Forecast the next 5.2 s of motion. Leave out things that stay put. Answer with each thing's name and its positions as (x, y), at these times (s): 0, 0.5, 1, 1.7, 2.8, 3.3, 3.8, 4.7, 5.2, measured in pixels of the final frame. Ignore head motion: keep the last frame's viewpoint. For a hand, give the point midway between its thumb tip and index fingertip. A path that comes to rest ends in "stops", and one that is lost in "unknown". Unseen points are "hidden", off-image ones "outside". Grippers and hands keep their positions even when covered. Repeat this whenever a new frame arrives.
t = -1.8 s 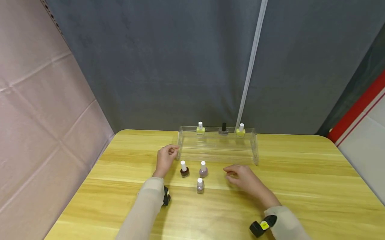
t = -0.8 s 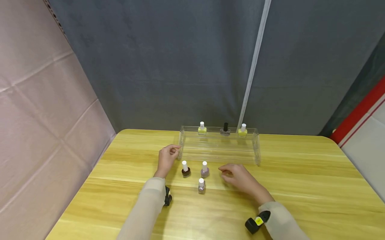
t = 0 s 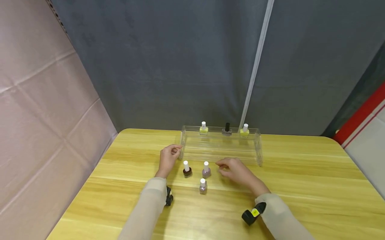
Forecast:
lilac nail polish bottle with white cap: (206, 171) (206, 171) (206, 171) (206, 170) (206, 171) (208, 171) (210, 169) (212, 162) (212, 156)
right hand: (218, 168) (213, 169) (210, 169) (206, 173) (207, 175) (209, 174) (211, 172) (213, 166) (213, 160)

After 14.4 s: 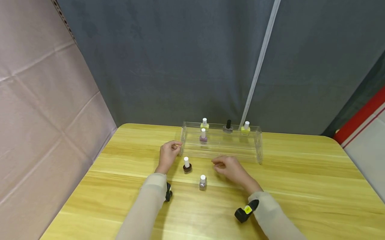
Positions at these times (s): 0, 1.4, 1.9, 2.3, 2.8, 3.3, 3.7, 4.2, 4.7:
right hand: (213, 166) (207, 175) (204, 176) (204, 179) (204, 180) (203, 183) (204, 183) (207, 181) (210, 179)

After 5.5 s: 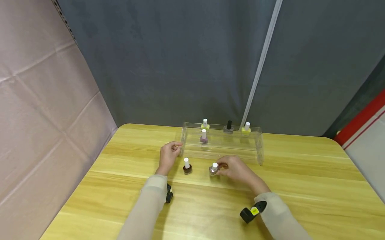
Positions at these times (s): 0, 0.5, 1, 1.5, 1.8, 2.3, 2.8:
glittery mauve nail polish bottle with white cap: (214, 169) (218, 165) (222, 160) (226, 156) (227, 152) (229, 146) (229, 141)
right hand: (215, 171) (219, 167) (225, 162) (228, 158) (230, 154) (232, 148) (231, 143)

